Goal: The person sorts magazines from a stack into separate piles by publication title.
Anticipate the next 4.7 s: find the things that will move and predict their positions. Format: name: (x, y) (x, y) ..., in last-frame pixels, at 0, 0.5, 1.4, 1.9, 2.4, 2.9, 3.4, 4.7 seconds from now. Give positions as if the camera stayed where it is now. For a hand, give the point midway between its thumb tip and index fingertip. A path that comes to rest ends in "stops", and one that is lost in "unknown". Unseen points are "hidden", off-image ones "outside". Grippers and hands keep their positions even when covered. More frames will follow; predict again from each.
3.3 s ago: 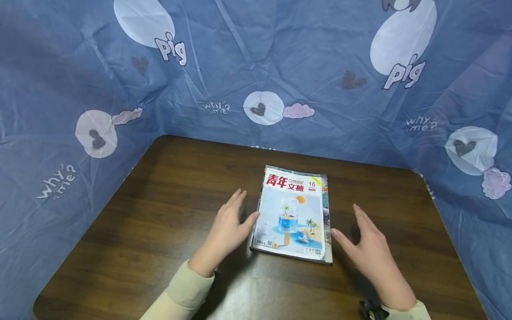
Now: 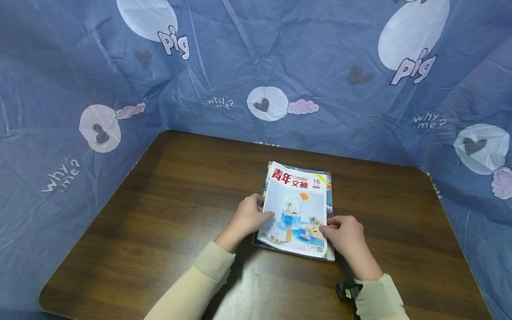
white magazine with red title and popsicle beach cover: (294, 208) (294, 208) (291, 193) (273, 185) (244, 176) (226, 168) (217, 167) (211, 167)
left hand: (266, 206) (267, 210) (262, 200) (245, 194) (218, 184) (201, 176) (194, 173) (187, 173)
right hand: (318, 222) (318, 223) (314, 211) (295, 203) (265, 194) (247, 186) (236, 186) (228, 186)

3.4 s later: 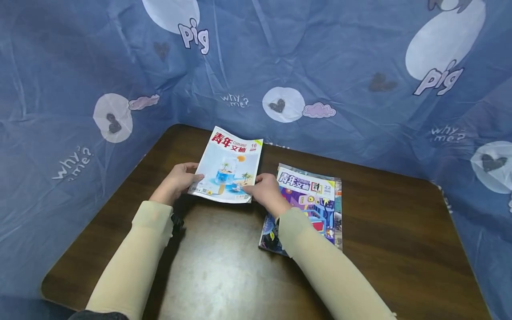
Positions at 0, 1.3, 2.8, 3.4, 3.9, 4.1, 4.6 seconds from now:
left hand: (203, 171) (196, 170) (194, 171) (212, 163) (233, 167) (238, 170) (250, 176)
right hand: (246, 186) (237, 186) (239, 183) (246, 173) (257, 171) (265, 172) (288, 182)

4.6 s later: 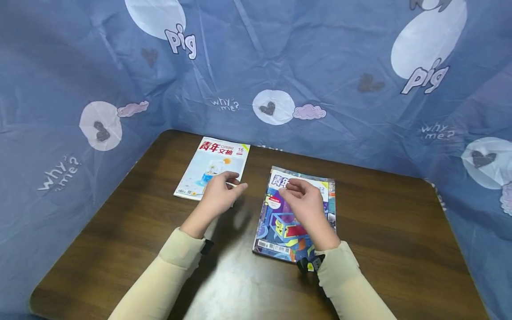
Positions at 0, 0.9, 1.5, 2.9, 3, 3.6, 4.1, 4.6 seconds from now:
left hand: (241, 179) (255, 193) (256, 198) (268, 177) (267, 176) (270, 175) stops
right hand: (280, 184) (323, 205) (328, 219) (325, 237) stops

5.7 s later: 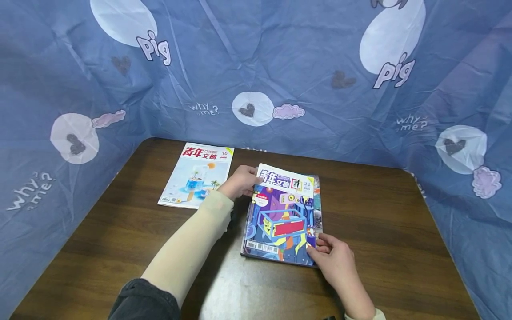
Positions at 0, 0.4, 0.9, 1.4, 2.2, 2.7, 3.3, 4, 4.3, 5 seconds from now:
purple illustrated magazine, issue 22: (281, 214) (283, 214) (283, 212) (274, 212) (243, 228) (219, 241) (191, 263) (181, 268) stops
left hand: (260, 178) (260, 177) (258, 175) (250, 176) (221, 186) (201, 197) (182, 216) (171, 225) (169, 223) (165, 223)
right hand: (308, 237) (308, 236) (308, 236) (299, 240) (268, 257) (245, 272) (220, 291) (210, 298) (207, 297) (213, 300)

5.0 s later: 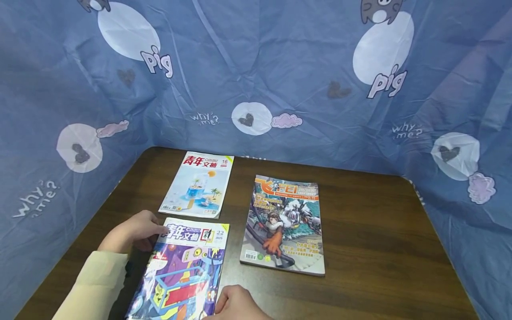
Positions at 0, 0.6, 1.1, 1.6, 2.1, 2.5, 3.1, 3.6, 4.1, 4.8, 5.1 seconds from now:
left hand: (166, 230) (173, 207) (207, 192) (236, 194) (246, 195) (248, 198) (249, 201) (251, 204) stops
right hand: (213, 308) (222, 281) (249, 249) (285, 230) (309, 223) (316, 223) (317, 219) stops

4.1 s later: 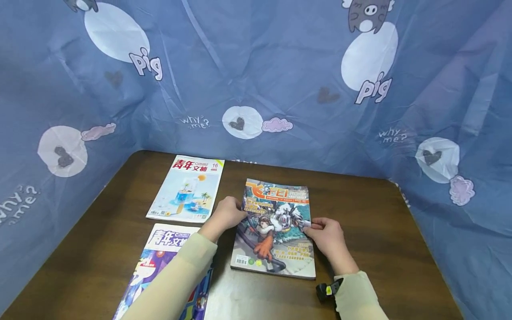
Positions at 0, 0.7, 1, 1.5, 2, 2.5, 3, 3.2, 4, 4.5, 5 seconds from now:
fantasy art magazine with orange title: (274, 227) (275, 225) (275, 225) (278, 225) (279, 224) (286, 223) (297, 223) (302, 221) (338, 217) (359, 215) (368, 214)
left hand: (242, 210) (243, 208) (243, 208) (245, 211) (246, 211) (252, 208) (261, 207) (265, 206) (297, 201) (317, 200) (327, 201)
right hand: (304, 221) (304, 221) (304, 221) (304, 221) (305, 221) (312, 221) (321, 220) (327, 218) (360, 213) (380, 211) (387, 211)

